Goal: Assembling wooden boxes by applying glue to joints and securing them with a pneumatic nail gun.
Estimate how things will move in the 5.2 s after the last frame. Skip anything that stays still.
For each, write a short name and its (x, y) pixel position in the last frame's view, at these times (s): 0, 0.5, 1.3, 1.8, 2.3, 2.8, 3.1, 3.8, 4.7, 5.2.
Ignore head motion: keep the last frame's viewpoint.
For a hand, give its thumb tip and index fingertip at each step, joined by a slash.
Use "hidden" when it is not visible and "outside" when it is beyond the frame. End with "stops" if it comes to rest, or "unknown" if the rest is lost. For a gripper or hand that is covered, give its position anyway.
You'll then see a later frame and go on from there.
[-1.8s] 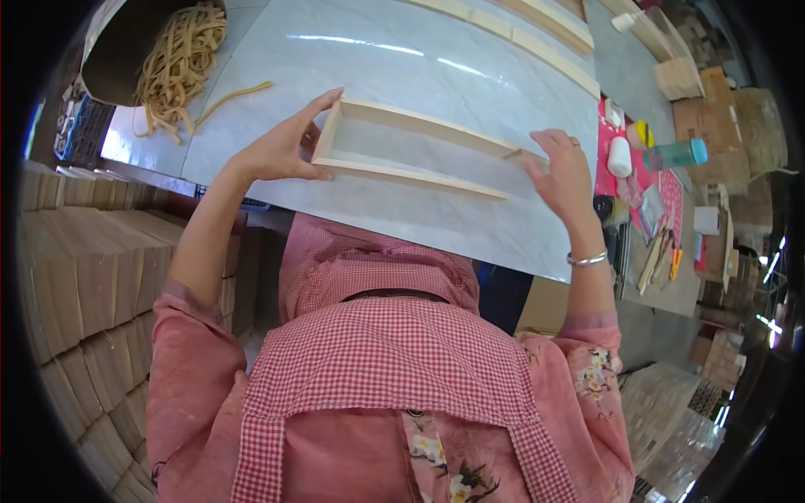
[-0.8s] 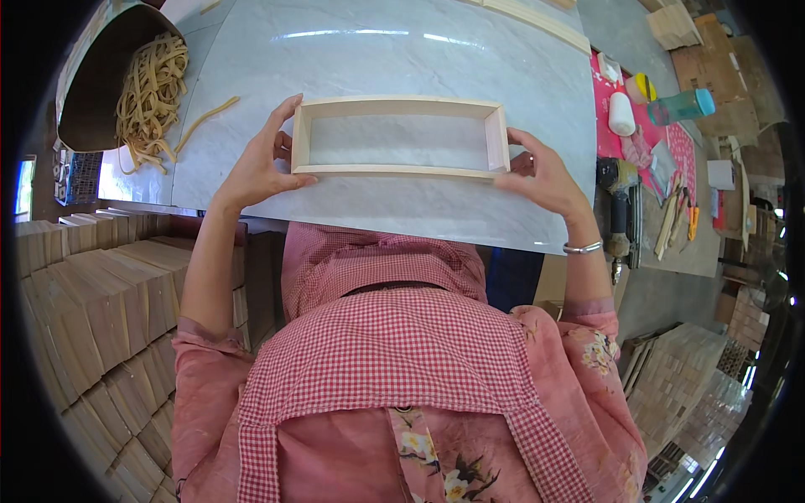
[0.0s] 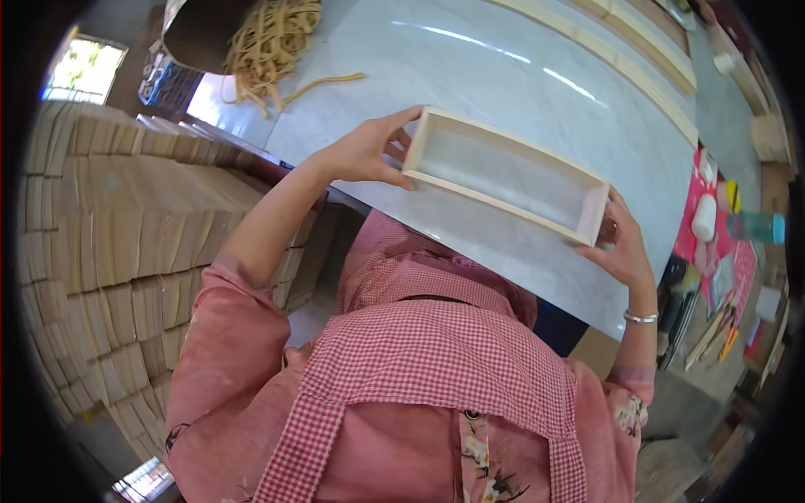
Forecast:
rectangular wooden box frame: (507, 175) (533, 177) (540, 180) (540, 180) (540, 180) (538, 184) (540, 186) (559, 168) (561, 169) (553, 168)
tan rubber band: (320, 83) (320, 83) (546, 218) (528, 198) (534, 169) (512, 217) (517, 213) (582, 237) (557, 212) hidden
left hand: (406, 188)/(424, 111) (437, 179)/(461, 107) (516, 249)/(516, 241) (448, 217)/(438, 181) (419, 178)/(422, 134) (417, 177)/(414, 168) (420, 158)/(444, 142) (562, 240)/(579, 210) (545, 186)/(563, 158) (444, 120)/(449, 112)
right hand: (578, 254)/(590, 204) (600, 264)/(611, 223) (518, 247)/(535, 222) (567, 290)/(605, 276) (597, 264)/(631, 247) (585, 261)/(599, 264) (599, 255)/(600, 251) (599, 248)/(597, 245) (603, 247)/(608, 240) (596, 248)/(600, 247)

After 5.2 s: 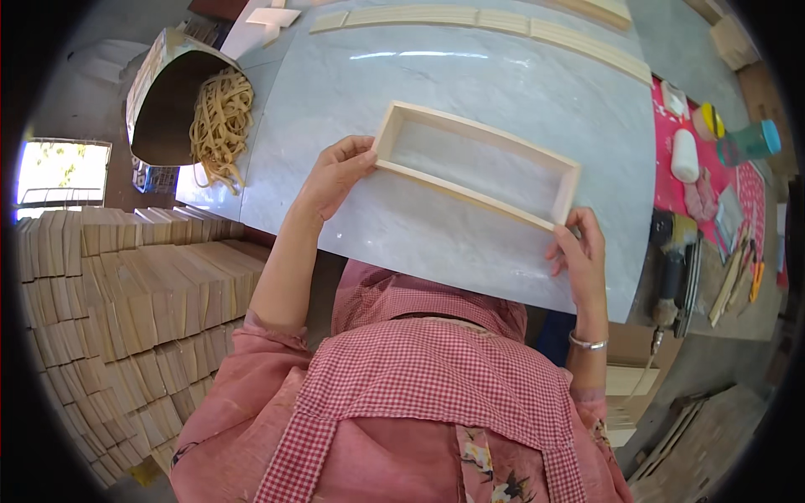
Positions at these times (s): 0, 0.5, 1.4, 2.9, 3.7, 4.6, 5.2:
rectangular wooden box frame: (477, 166) (479, 165) (482, 177) (458, 191) (459, 183) (450, 181) (450, 181)
white glue bottle with red nozzle: (684, 155) (684, 155) (684, 155) (684, 155) (684, 155) (684, 149) (708, 156)
left hand: (370, 153)/(377, 143) (367, 142)/(378, 145) (383, 153)/(391, 158) (512, 253)/(543, 199) (522, 239)/(551, 200) (534, 245)/(548, 198) (546, 243)/(560, 188)
right hand: (557, 231)/(563, 228) (569, 226)/(572, 224) (582, 173)/(578, 188) (548, 229)/(544, 235) (558, 192)/(554, 194) (672, 155)/(690, 150) (705, 173)/(712, 171)

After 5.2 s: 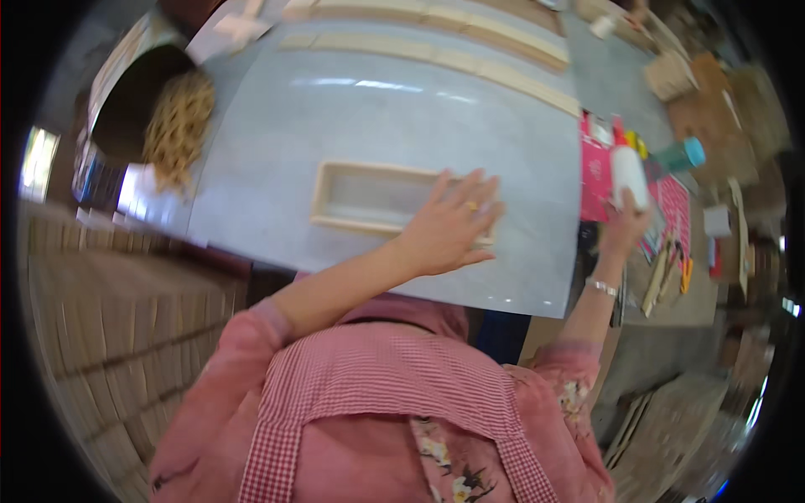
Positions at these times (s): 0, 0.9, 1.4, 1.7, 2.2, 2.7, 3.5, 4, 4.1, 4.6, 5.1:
white glue bottle with red nozzle: (629, 175) (385, 216) (382, 189) (382, 174) (443, 188) (509, 211) (550, 242) (528, 271) (489, 261) (382, 231) (464, 255)
left hand: (487, 253)/(499, 204) (405, 278)/(410, 250) (404, 277)/(410, 248) (405, 276)/(410, 247) (402, 275)/(406, 249) (399, 275)/(403, 250) (396, 274)/(399, 251) (393, 270)/(393, 247) (391, 269)/(390, 243) (395, 269)/(385, 238) (392, 266)/(384, 235)
right hand: (626, 188)/(632, 186) (389, 232)/(411, 187) (383, 204)/(406, 161) (383, 187)/(409, 147) (441, 198)/(473, 167) (505, 217)/(540, 195) (546, 248)/(580, 230) (521, 278)/(553, 254) (492, 271)/(523, 243) (390, 240)/(415, 200) (468, 262)/(498, 230)

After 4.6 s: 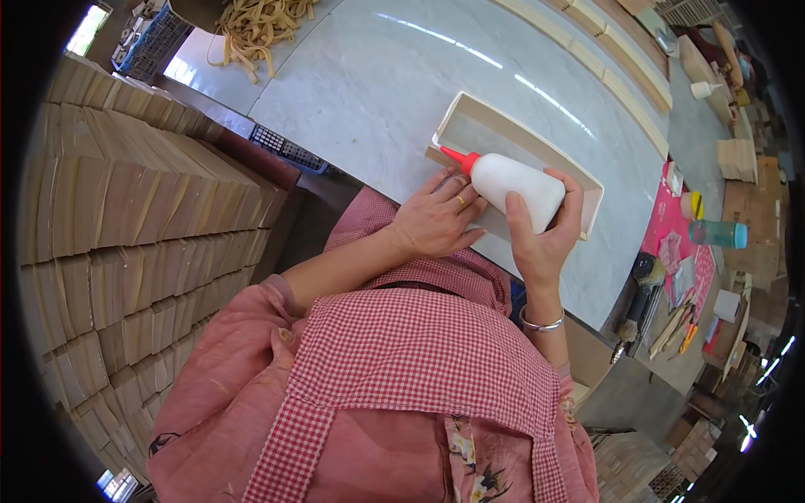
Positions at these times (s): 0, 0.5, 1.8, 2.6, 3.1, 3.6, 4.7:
rectangular wooden box frame: (517, 163) (517, 163) (517, 163) (517, 163) (511, 161) (510, 163) (512, 179)
white glue bottle with red nozzle: (513, 189) (573, 241) (662, 252) (665, 216) stops
left hand: (480, 229)/(482, 195) (478, 226)/(482, 192) (466, 225)/(476, 190) (462, 218)/(472, 196) (429, 142)/(430, 143) (424, 155)/(428, 156) (429, 84)/(429, 80)
right hand: (510, 200)/(547, 172) (569, 249)/(602, 231) (658, 255)/(665, 266) (508, 185)/(534, 97) (479, 178)/(484, 89) (480, 177)/(485, 91) (463, 151)/(508, 98)

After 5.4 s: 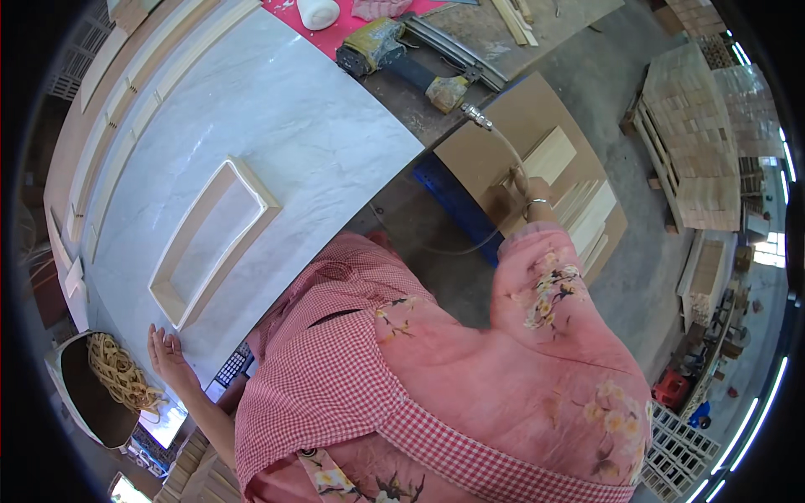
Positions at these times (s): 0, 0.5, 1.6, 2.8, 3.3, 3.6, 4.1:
rectangular wooden box frame: (214, 243) (214, 243) (214, 243) (214, 243) (214, 243) (214, 243) (231, 259)
thin rectangular wooden panel: (547, 158) (558, 167) (171, 287) (175, 285) (179, 281) (194, 260) (187, 265)
left hand: (154, 337)/(151, 324) (157, 333)/(154, 318) (200, 324)/(186, 314) (190, 324)/(186, 319) (189, 324)/(186, 322) stops
right hand: (511, 170)/(530, 192) (532, 178)/(547, 193) (256, 202)/(191, 189) (270, 203)/(207, 191) (263, 207)/(209, 193) (254, 180)/(224, 162) (297, 188)/(293, 187)

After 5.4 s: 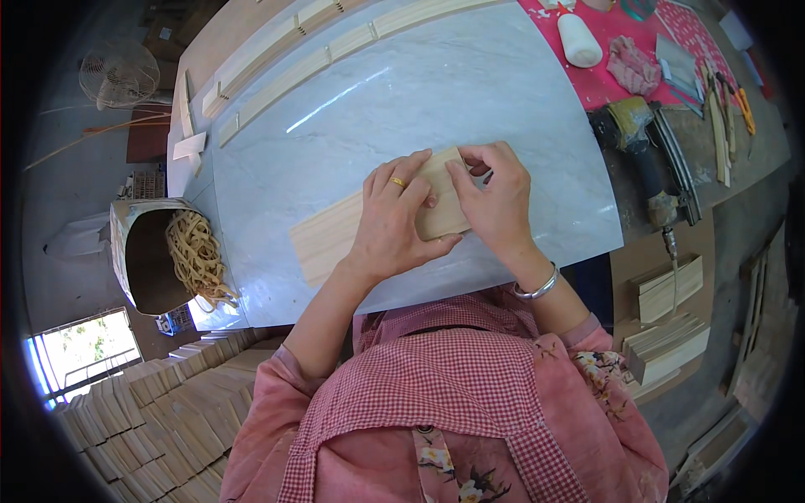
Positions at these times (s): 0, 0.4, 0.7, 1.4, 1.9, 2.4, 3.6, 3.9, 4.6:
yellow and black pneumatic nail gun: (639, 148) (639, 148) (639, 148) (639, 148) (623, 148) (658, 108) (552, 175) (538, 146) (529, 130)
left hand: (451, 235)/(428, 206) (453, 235)/(430, 209) (453, 233)/(431, 210) (436, 209)/(409, 191) (435, 203)/(407, 190) (446, 193)/(420, 180) (451, 192)/(431, 164) stops
right hand: (456, 169)/(461, 160) (457, 170)/(464, 163) (462, 172)/(466, 164) (481, 195)/(473, 182) (600, 164)/(614, 128) (655, 152)/(668, 133) (520, 225)/(541, 221) (507, 194)/(525, 192) (501, 175)/(524, 168)

